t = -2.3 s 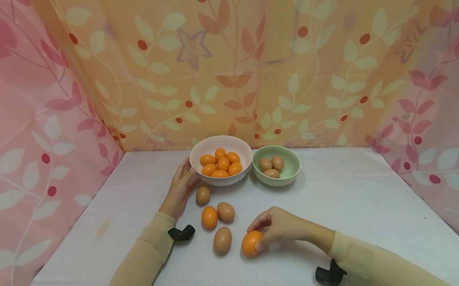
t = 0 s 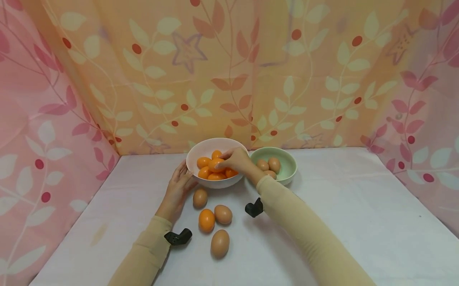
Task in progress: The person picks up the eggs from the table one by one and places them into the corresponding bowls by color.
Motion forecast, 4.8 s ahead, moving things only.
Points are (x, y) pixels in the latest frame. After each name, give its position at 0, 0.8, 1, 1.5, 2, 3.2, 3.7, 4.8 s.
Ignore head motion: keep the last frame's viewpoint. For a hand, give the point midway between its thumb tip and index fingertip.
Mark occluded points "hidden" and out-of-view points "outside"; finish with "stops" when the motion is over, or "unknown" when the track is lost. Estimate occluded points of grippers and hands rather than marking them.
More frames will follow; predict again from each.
brown egg: (223, 214) (223, 214) (223, 214) (223, 214) (223, 214) (223, 214) (225, 212) (260, 170)
right hand: (215, 163) (219, 161) (227, 167) (232, 187) (227, 201) (219, 211) (221, 210) (257, 168)

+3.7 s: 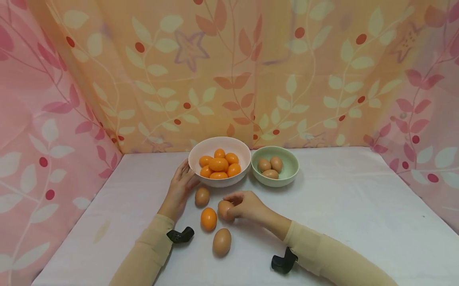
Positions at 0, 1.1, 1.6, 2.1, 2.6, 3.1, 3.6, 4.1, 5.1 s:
brown egg: (227, 211) (262, 169) (263, 164) (262, 164) (260, 164) (260, 165) (261, 169) stops
right hand: (223, 209) (259, 167) (260, 160) (259, 160) (257, 162) (257, 163) (259, 163) (250, 180) (228, 224)

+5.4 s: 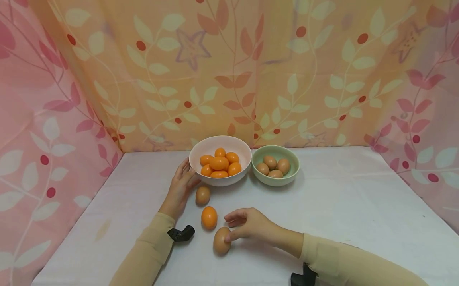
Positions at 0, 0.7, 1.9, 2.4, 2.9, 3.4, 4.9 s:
brown egg: (222, 241) (222, 241) (229, 226) (244, 198) (257, 175) (264, 159) (261, 157)
right hand: (223, 230) (217, 238) (226, 224) (242, 195) (256, 171) (262, 155) (259, 153)

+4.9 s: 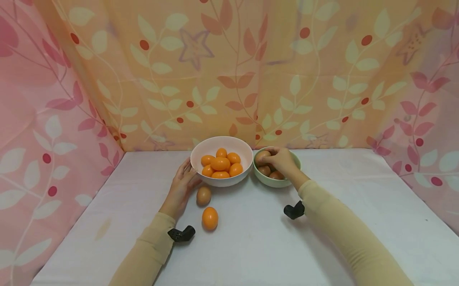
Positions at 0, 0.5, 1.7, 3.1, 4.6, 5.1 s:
right hand: (261, 153) (262, 152) (255, 170) (216, 211) (203, 217) (207, 215)

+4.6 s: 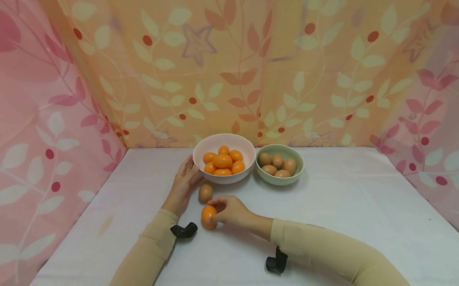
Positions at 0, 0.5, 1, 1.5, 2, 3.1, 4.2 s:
orange egg: (209, 217) (212, 214) (225, 193) (236, 170) (237, 163) (235, 157) (233, 156)
right hand: (206, 214) (209, 213) (221, 192) (234, 168) (236, 158) (232, 153) (225, 170)

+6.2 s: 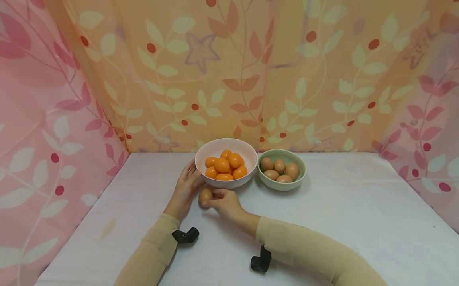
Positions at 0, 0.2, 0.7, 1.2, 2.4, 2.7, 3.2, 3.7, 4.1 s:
brown egg: (206, 198) (204, 198) (203, 198) (204, 201) (247, 197) (255, 194) (264, 184) (282, 165) (282, 166)
right hand: (204, 199) (203, 197) (201, 197) (203, 200) (248, 195) (255, 192) (266, 182) (283, 164) (283, 163)

